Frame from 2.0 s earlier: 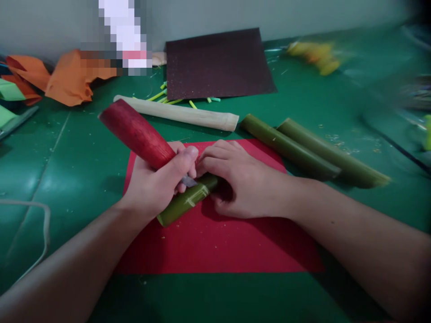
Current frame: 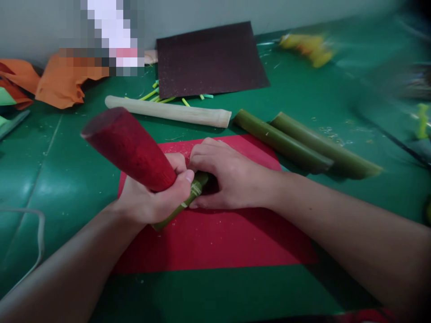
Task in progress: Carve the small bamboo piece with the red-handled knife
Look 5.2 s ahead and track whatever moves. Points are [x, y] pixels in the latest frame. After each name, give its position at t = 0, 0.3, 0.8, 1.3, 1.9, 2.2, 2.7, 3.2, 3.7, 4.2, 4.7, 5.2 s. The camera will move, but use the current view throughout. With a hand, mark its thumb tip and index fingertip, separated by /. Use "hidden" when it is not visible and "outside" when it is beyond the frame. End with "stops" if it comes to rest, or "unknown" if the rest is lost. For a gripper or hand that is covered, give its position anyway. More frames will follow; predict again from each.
red-handled knife: [136, 157] [129, 151] [128, 152] [123, 149] [139, 152] [132, 152] [122, 149] [137, 153] [128, 140] [137, 152] [140, 146] [129, 144]
small carved green bamboo piece: [185, 202] [189, 180] [190, 180] [189, 179] [193, 182] [189, 181] stops
left hand: [191, 173]/[181, 196] [189, 162]/[182, 179] [187, 157]/[180, 177] [180, 157]/[177, 178] [201, 158]/[193, 172] [192, 159]/[186, 175] [178, 157]/[174, 178] [197, 159]/[192, 172] [180, 153]/[177, 175] [200, 157]/[193, 170] [197, 155]/[189, 169] [193, 147]/[184, 167]
right hand: [188, 203]/[194, 184] [191, 188]/[196, 171] [192, 185]/[196, 169] [192, 186]/[197, 169] [191, 187]/[199, 171] [191, 187]/[195, 169] [192, 187]/[196, 169] [191, 186]/[200, 171] [192, 187]/[195, 169] [190, 186]/[201, 170] [192, 186]/[199, 169] [194, 185]/[202, 171]

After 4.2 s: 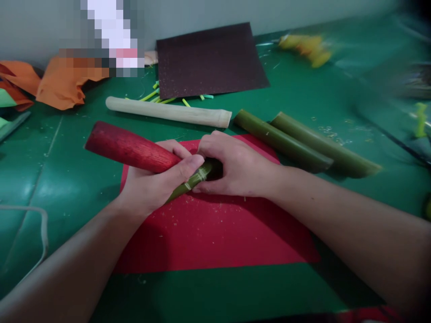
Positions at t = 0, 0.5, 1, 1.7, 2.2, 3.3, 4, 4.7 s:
red-handled knife: [139, 153] [141, 146] [131, 144] [142, 146] [131, 141] [143, 152] [132, 143] [142, 150]
left hand: [202, 157]/[195, 170] [199, 156]/[191, 169] [194, 147]/[186, 167] [198, 156]/[193, 169] [182, 155]/[180, 173] [202, 157]/[195, 169] [186, 156]/[183, 172] [199, 157]/[194, 170]

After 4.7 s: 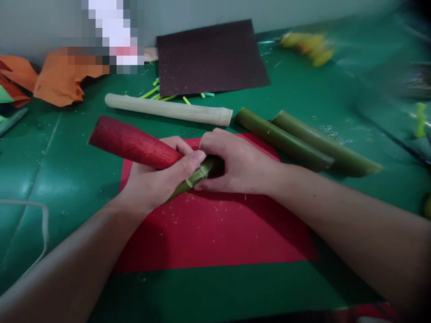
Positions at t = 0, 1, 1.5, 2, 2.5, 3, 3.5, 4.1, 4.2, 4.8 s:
red-handled knife: [141, 147] [129, 144] [142, 149] [133, 135] [129, 138] [128, 137] [127, 137] [131, 132] [125, 138] [122, 127]
left hand: [200, 155]/[195, 168] [185, 153]/[184, 172] [198, 153]/[193, 169] [185, 149]/[182, 171] [188, 147]/[184, 170] [187, 151]/[181, 173] [188, 149]/[180, 171] [188, 148]/[179, 173] [188, 147]/[181, 171] [187, 140]/[177, 165]
right hand: [194, 183]/[203, 166] [194, 183]/[200, 167] [194, 183]/[200, 165] [194, 184]/[200, 167] [194, 183]/[200, 167] [195, 184]/[201, 167] [194, 184]/[202, 167] [195, 184]/[201, 166] [195, 183]/[201, 167] [196, 178]/[190, 168]

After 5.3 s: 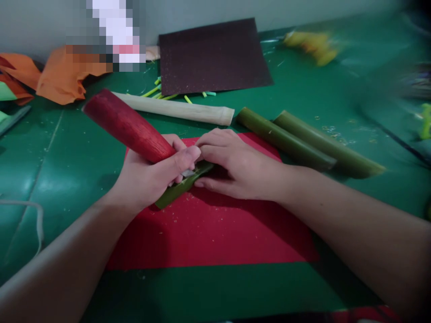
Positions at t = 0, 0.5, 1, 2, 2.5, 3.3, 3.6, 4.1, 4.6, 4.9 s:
red-handled knife: [137, 134] [139, 142] [139, 146] [135, 147] [130, 143] [132, 149] [134, 149] [135, 140] [134, 147] [135, 147]
left hand: [203, 147]/[189, 168] [209, 150]/[196, 170] [219, 152]/[195, 175] [206, 152]/[193, 174] [190, 151]/[183, 178] [204, 149]/[193, 171] [205, 150]/[194, 171] [191, 154]/[182, 182] [208, 144]/[194, 174] [203, 147]/[192, 171]
right hand: [194, 183]/[190, 168] [191, 193]/[192, 172] [191, 192]/[202, 173] [191, 190]/[196, 172] [191, 189]/[192, 172] [190, 190]/[197, 172] [190, 191]/[198, 173] [192, 190]/[193, 172] stops

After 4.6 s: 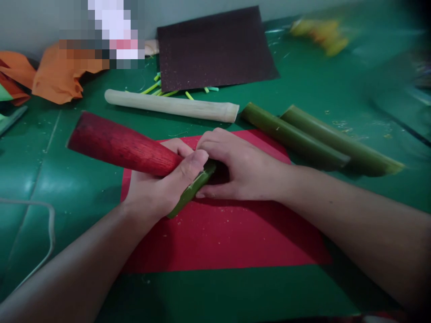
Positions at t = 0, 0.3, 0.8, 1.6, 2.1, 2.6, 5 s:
red-handled knife: [134, 149] [136, 148] [139, 138] [142, 137] [136, 139] [140, 137] hidden
small carved green bamboo piece: [193, 189] [193, 190] [193, 189] [194, 188] [195, 187] [195, 187] [196, 171]
left hand: [214, 144]/[199, 176] [208, 147]/[196, 172] [204, 153]/[194, 181] [203, 151]/[191, 182] [208, 147]/[192, 180] [212, 144]/[194, 176] unknown
right hand: [196, 191]/[199, 172] [195, 191]/[198, 171] [196, 190]/[198, 172] [197, 189]/[199, 171] [198, 190]/[200, 170] [197, 189]/[198, 169] [210, 177]/[207, 167]

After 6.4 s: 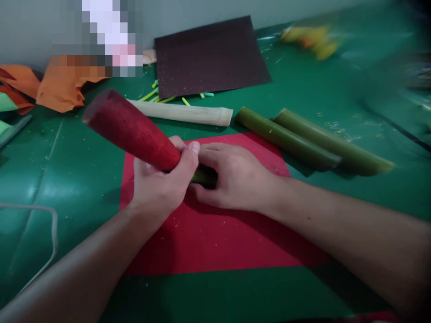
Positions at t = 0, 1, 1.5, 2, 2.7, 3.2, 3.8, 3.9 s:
red-handled knife: [141, 137] [132, 143] [148, 142] [132, 154] [134, 147] [147, 129] [146, 131] [154, 135]
left hand: [196, 143]/[190, 168] [193, 147]/[186, 176] [197, 152]/[188, 176] [199, 147]/[194, 166] [207, 139]/[193, 163] [201, 142]/[192, 167] [200, 146]/[195, 170] [200, 149]/[194, 169]
right hand: [195, 184]/[189, 172] [193, 184]/[199, 169] [198, 180]/[203, 173] [197, 182]/[194, 171] stops

